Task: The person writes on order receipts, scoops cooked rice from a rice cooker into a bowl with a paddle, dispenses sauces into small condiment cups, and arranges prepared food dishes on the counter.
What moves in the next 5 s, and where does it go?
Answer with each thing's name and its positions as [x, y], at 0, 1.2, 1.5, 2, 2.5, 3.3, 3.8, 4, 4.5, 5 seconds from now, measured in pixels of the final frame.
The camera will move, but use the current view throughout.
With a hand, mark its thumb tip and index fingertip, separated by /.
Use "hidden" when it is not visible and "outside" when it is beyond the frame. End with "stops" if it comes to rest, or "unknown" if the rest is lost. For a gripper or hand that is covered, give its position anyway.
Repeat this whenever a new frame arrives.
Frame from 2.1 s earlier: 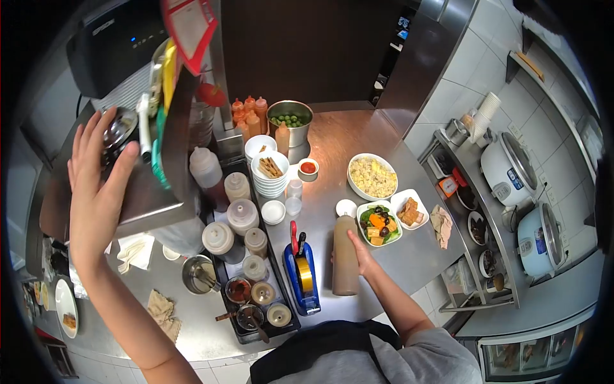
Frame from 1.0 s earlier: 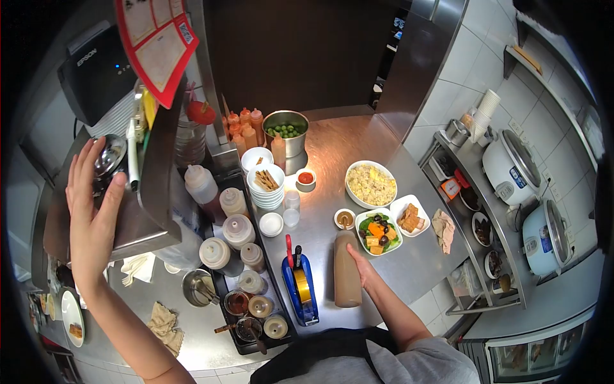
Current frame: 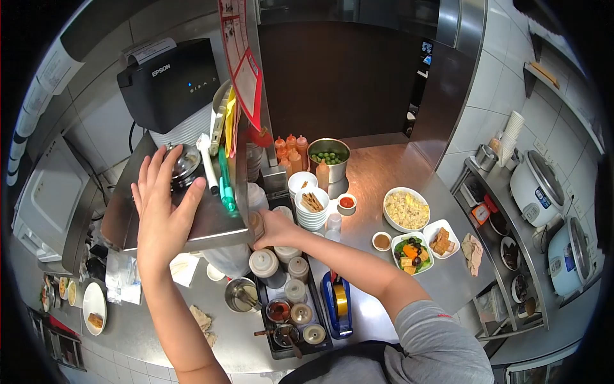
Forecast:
white bowl with fried sticks: [312, 201] [334, 254] [330, 255] [330, 255] [330, 255] [330, 255] [330, 255] [330, 255] [330, 255] hidden
white rice bowl: hidden [312, 203] [310, 203] [311, 202] [386, 260] [522, 275] [520, 235] [508, 225] [474, 234] [483, 224]
left hand: [200, 184]/[178, 151] [206, 180]/[183, 149] [204, 181]/[182, 150] [187, 179]/[166, 144] [369, 341]/[364, 298] [526, 259]/[527, 261] [519, 221]/[521, 228] [504, 210]/[510, 216] [468, 223]/[477, 223] [478, 205]/[484, 205]
right hand: [257, 247]/[256, 214] [331, 258]/[339, 234] [304, 212]/[310, 202] [307, 211]/[309, 211] [410, 280]/[408, 281] [527, 282]/[526, 278] [526, 234]/[527, 233] [530, 241]/[530, 246] [510, 174]/[510, 171] [508, 152]/[506, 152]

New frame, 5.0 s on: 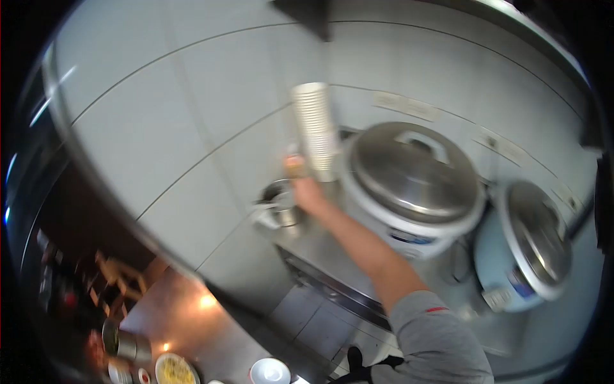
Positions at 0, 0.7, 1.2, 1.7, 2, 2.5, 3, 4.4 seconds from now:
white rice bowl: [270, 372] [308, 363] [371, 340] [354, 313] [349, 302] [441, 287] [502, 200] [540, 214]
translucent plastic rice paddle: [283, 200] [580, 194] [556, 174] [425, 101] [427, 111] [532, 197] [542, 220] [559, 214]
steel rice cooker lid: [539, 232] [539, 232] [542, 218] [430, 148] [427, 154] [449, 162] stops
left hand: [247, 351]/[267, 338] [296, 350]/[323, 335] [349, 331]/[379, 315] [348, 306]/[358, 295] [349, 289]/[356, 281] [431, 259]/[460, 254] [506, 177]/[516, 181] [540, 194]/[544, 203]
right hand: [296, 187]/[295, 189] [567, 213]/[567, 210] [563, 197]/[562, 182] [446, 122]/[444, 119] [434, 123]/[437, 124] [542, 199]/[541, 197] [537, 227]/[537, 225] [570, 222]/[567, 210]

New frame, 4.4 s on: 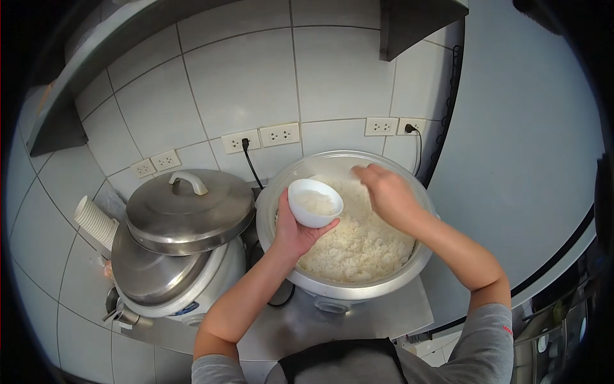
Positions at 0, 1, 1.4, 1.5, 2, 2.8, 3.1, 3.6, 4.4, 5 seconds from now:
white rice bowl: [315, 203] [310, 215] [324, 218] [323, 219] [307, 212] [283, 203] [294, 204] [301, 219] [310, 213] [299, 208]
translucent plastic rice paddle: [351, 182] [371, 205] [359, 265] [360, 269] [349, 204] [344, 175] [358, 204] [343, 270] [315, 206] [329, 192]
left hand: [287, 188]/[314, 186] [284, 193]/[316, 190] [298, 193]/[327, 196] [298, 193]/[327, 196] [288, 191]/[310, 197] [257, 190]/[286, 186] [267, 189]/[297, 186] [274, 199]/[306, 198] [285, 195]/[312, 194] [266, 197]/[295, 184]
right hand: [375, 185]/[359, 172] [361, 230]/[363, 226] [378, 259]/[375, 256] [381, 262]/[379, 260] [375, 205]/[373, 206] [338, 191]/[338, 188] [346, 227]/[344, 224] [365, 266]/[366, 265] [354, 225]/[333, 206] [354, 217]/[341, 193]

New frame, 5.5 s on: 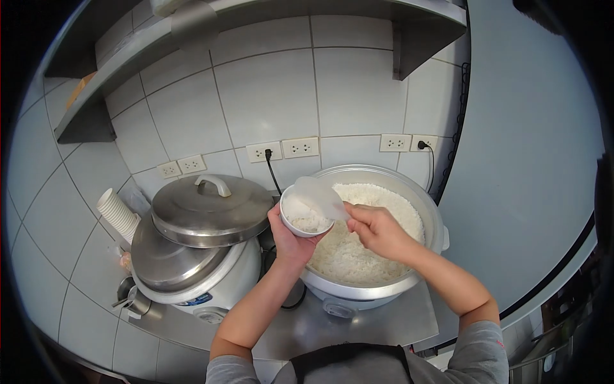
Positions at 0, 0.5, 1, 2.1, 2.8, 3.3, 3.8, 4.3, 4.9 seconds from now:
white rice bowl: [307, 211] [296, 233] [220, 334] hidden hidden hidden hidden hidden hidden
translucent plastic rice paddle: [320, 198] [297, 216] [188, 351] [228, 161] [289, 163] [358, 168] [278, 180] [123, 307] hidden
steel rice cooker lid: [212, 208] [212, 208] [212, 208] [222, 196] [278, 183] [344, 227] [299, 270] hidden hidden
left hand: [279, 204]/[305, 191] [252, 233]/[286, 214] outside/[186, 363] outside outside outside outside outside outside
right hand: [353, 220]/[341, 198] [344, 231]/[323, 213] [231, 354]/[210, 348] [233, 165]/[231, 153] [306, 147]/[299, 136] [365, 189]/[363, 177] [290, 212]/[283, 196] [129, 306]/[128, 302] [127, 383]/[120, 375]

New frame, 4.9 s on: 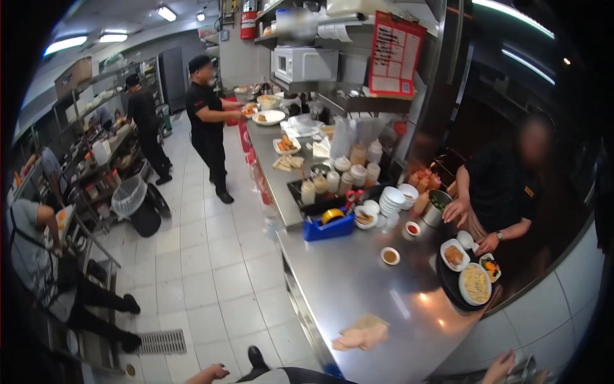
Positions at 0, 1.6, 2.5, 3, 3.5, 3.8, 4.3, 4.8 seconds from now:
white paper order receipt: hidden [331, 32] [334, 38] [336, 41] [304, 98] [278, 130] [274, 142] [279, 151]
red pen: hidden [319, 171] [319, 171] [319, 171] [319, 171] [319, 171] [323, 169] [297, 151]
red pen cap: hidden [326, 167] [326, 167] [326, 167] [326, 167] [326, 167] [326, 169] [301, 149]
left hand: [231, 372]/[224, 367] [251, 117]/[246, 123] unknown
right hand: [502, 351]/[510, 349] [285, 296]/[285, 308] unknown

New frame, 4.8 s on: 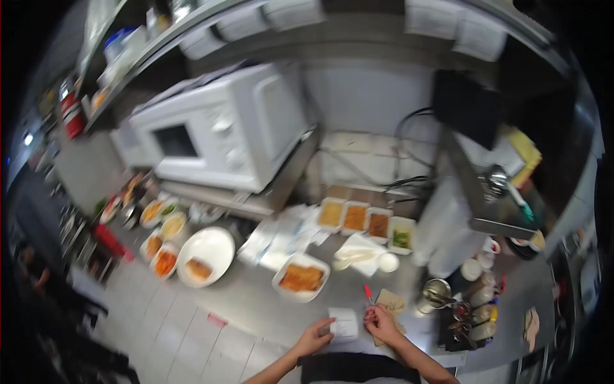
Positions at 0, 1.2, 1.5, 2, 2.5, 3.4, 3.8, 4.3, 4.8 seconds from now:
white paper order receipt: [342, 324] [343, 318] [343, 316] [347, 308] [347, 308] [347, 310] stops
red pen: [369, 300] [368, 319] [368, 320] [365, 326] [366, 329] [374, 325] [373, 330] [378, 325] [381, 320]
red pen cap: [367, 291] [323, 310] [328, 314] [335, 312] [335, 312] [335, 312] [335, 312] [335, 312] [342, 317]
left hand: [332, 336]/[334, 321] [336, 328]/[329, 310] [339, 330]/[331, 314] [348, 330]/[337, 311] [348, 329]/[337, 311] [348, 330]/[337, 310] [348, 330]/[338, 310] [348, 331]/[338, 311] [356, 338]/[348, 311]
right hand: [368, 322]/[367, 313] [362, 323]/[360, 314] [363, 318]/[358, 317] [360, 324]/[356, 325] [362, 326]/[357, 327] [369, 324]/[365, 325] [367, 328]/[362, 328] [375, 323]/[370, 323] [376, 308]/[359, 317]

